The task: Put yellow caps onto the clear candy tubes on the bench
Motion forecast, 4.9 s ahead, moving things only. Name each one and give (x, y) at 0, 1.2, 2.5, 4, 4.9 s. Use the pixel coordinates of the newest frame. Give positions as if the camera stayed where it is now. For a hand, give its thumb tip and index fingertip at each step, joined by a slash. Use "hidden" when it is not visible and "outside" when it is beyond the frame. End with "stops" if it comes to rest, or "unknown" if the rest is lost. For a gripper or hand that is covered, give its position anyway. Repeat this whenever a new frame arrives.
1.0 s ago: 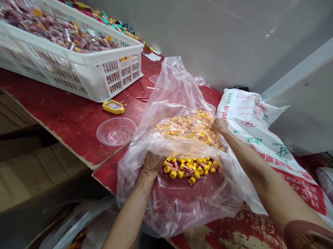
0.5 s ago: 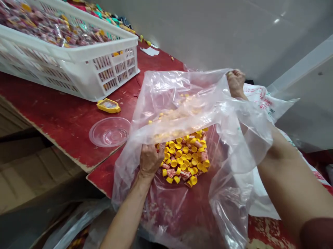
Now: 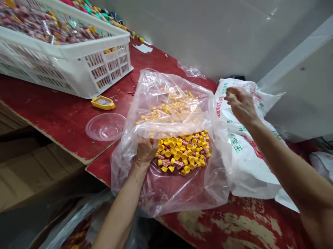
clear plastic bag of yellow-capped candies: (174, 142) (210, 160) stops
yellow cap with pink candy: hidden hidden outside (272, 231) (281, 228)
left hand: (155, 137)/(155, 133) (183, 173)/(184, 169) outside (194, 182)/(185, 171) (243, 240)/(226, 222)
right hand: (226, 99)/(222, 95) (256, 177)/(250, 172) outside (279, 234)/(270, 229) (260, 178)/(257, 175)

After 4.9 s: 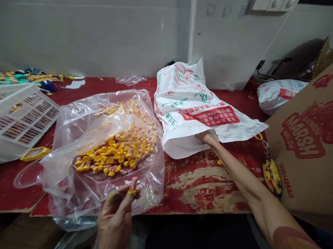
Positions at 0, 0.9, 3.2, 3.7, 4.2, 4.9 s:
yellow cap with pink candy: (132, 190) (205, 199) (244, 152) (244, 152) (244, 152) hidden
clear candy tube: hidden (213, 201) (251, 155) (251, 155) (251, 155) hidden
yellow cap with pink candy: hidden hidden (185, 201) (189, 197) (200, 198) (206, 161)
clear candy tube: hidden hidden hidden (205, 192) (207, 200) (221, 176)
left hand: (140, 192)/(135, 187) (197, 198)/(197, 189) (183, 205)/(177, 196) (187, 197)/(180, 193) (198, 202)/(197, 192) (118, 184)/(116, 179)
right hand: (195, 135)/(196, 135) (201, 198)/(198, 194) (194, 134)/(196, 132) (201, 195)/(199, 189) (201, 200)/(197, 196) (211, 166)/(210, 162)

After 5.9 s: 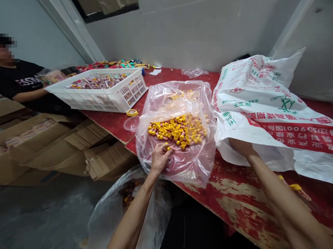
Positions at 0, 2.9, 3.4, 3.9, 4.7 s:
large translucent plastic liner bag: (127, 207) (127, 207) outside outside (144, 194)
left hand: (171, 149)/(170, 146) outside outside (123, 204)/(128, 199) unknown

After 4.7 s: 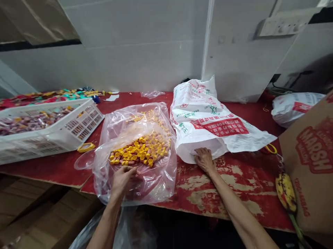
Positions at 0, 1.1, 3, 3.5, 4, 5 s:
yellow cap with pink candy: hidden (239, 183) (231, 158) hidden hidden hidden
clear candy tube: hidden (246, 187) (234, 162) hidden hidden hidden
yellow cap with pink candy: hidden hidden (144, 179) (189, 183) (196, 186) hidden
clear candy tube: hidden hidden hidden (212, 165) (203, 187) hidden
right hand: (197, 156)/(195, 151) (233, 190)/(227, 181) unknown

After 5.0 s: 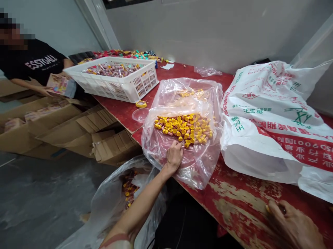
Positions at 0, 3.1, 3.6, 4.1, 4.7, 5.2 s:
yellow cap with pink candy: hidden hidden hidden (221, 186) (240, 202) (238, 205)
left hand: (181, 148)/(185, 148) (182, 137)/(180, 138) unknown
right hand: (268, 202)/(271, 213) (281, 194)/(276, 186) (262, 138)/(263, 137) (259, 159)/(259, 157) (254, 214)/(252, 196) (252, 214)/(245, 207)

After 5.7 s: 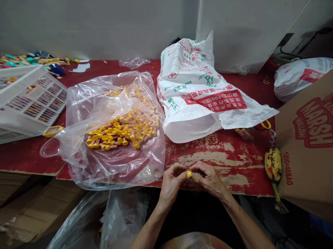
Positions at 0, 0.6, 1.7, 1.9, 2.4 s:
yellow cap with pink candy: (189, 174) (194, 157) hidden hidden hidden
yellow cap with pink candy: hidden hidden (145, 171) (160, 166) (176, 169)
clear candy tube: hidden hidden hidden (189, 141) (187, 166)
left hand: (189, 172)/(187, 171) (168, 168)/(172, 160) (142, 172)/(146, 167) (158, 167)/(160, 164) (176, 171)/(176, 166)
right hand: (190, 175)/(188, 172) (196, 157)/(195, 156) (200, 117)/(201, 118) (197, 135)/(197, 134) (188, 168)/(187, 162)

